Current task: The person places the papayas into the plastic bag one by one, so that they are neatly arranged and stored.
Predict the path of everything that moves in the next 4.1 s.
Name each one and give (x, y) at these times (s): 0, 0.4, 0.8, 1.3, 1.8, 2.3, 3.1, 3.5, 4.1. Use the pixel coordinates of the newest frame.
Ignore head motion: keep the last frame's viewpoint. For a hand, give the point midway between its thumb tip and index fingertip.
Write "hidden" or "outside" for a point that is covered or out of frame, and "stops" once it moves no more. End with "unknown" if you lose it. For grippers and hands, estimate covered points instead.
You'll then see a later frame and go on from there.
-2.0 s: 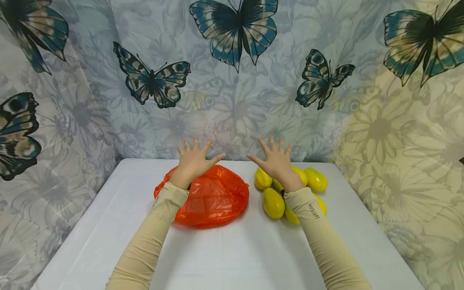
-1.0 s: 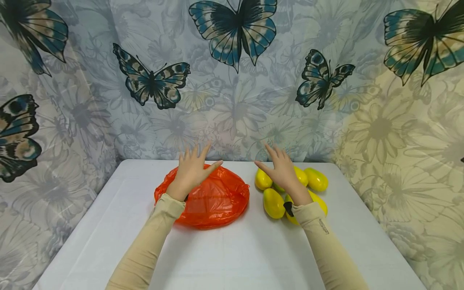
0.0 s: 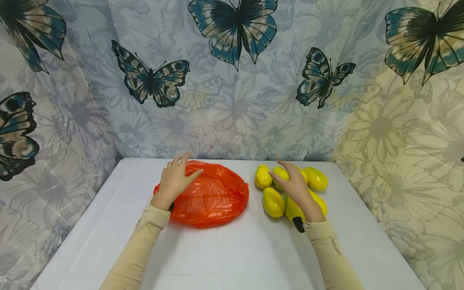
yellow papaya: (319, 204) (319, 204) (319, 204) (319, 204) (319, 204) (319, 204) (310, 200) (307, 200) (300, 191)
left hand: (202, 162) (192, 166) (182, 170) (174, 175) (169, 178) (167, 183) (166, 187) stops
right hand: (281, 166) (292, 171) (304, 178) (313, 186) (319, 193) (321, 196) (322, 199) (322, 200) (326, 193)

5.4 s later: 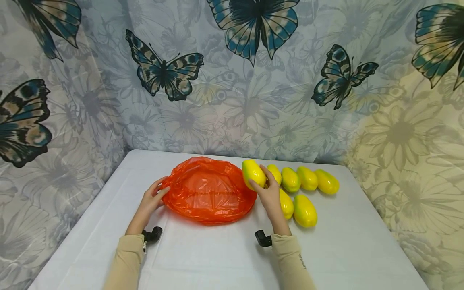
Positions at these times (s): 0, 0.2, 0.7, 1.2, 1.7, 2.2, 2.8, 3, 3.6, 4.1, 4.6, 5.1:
yellow papaya: (254, 174) (247, 175) (233, 178) (222, 181) (215, 183) (207, 184) (199, 186) (197, 186) (192, 187) (189, 188) (181, 193) (182, 193)
right hand: (262, 173) (254, 174) (240, 176) (229, 178) (221, 180) (212, 182) (204, 183) (202, 183) (196, 184) (193, 185) (191, 187) (191, 190)

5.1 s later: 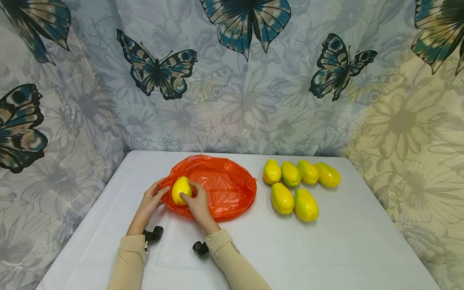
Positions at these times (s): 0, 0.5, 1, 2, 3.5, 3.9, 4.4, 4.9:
right hand: (189, 188) (193, 187) (203, 183) (228, 174) (280, 173) (294, 174) (308, 177) (319, 183)

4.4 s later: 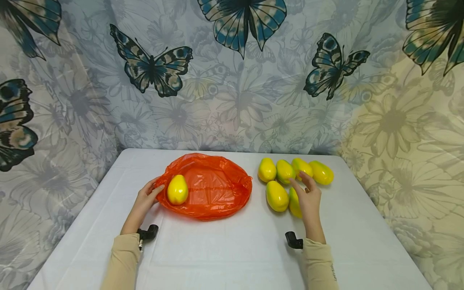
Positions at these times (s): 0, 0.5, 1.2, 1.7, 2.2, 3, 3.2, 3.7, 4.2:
yellow papaya: (297, 203) (297, 203) (299, 202) (299, 202) (299, 200) (299, 190) (297, 186) (285, 180) (269, 177)
right hand: (303, 175) (313, 180) (310, 188) (307, 191) (306, 193) (308, 183) (305, 179) (292, 172) (275, 169)

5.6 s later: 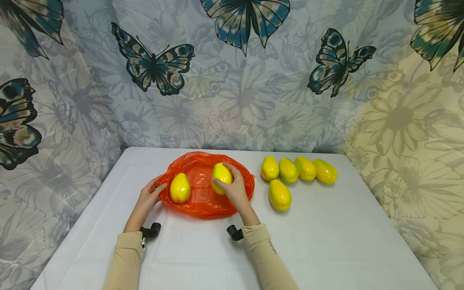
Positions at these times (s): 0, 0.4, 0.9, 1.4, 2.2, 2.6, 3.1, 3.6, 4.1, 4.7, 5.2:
yellow papaya: (222, 178) (214, 180) (206, 185) (201, 189) stops
right hand: (224, 171) (216, 174) (207, 178) (202, 182) (202, 181) (203, 181) (203, 181) (211, 179) (222, 174) (239, 170) (253, 168)

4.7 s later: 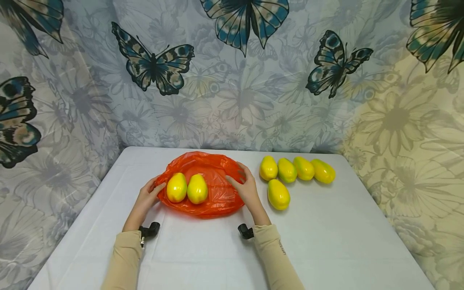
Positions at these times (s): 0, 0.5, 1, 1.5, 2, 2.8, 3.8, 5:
yellow papaya: (278, 195) (278, 195) (278, 195) (278, 195) (278, 195) (278, 195) (270, 189) (243, 179)
right hand: (238, 169) (252, 168) (266, 168) (279, 168) (287, 173) (285, 183) (276, 179) (248, 169)

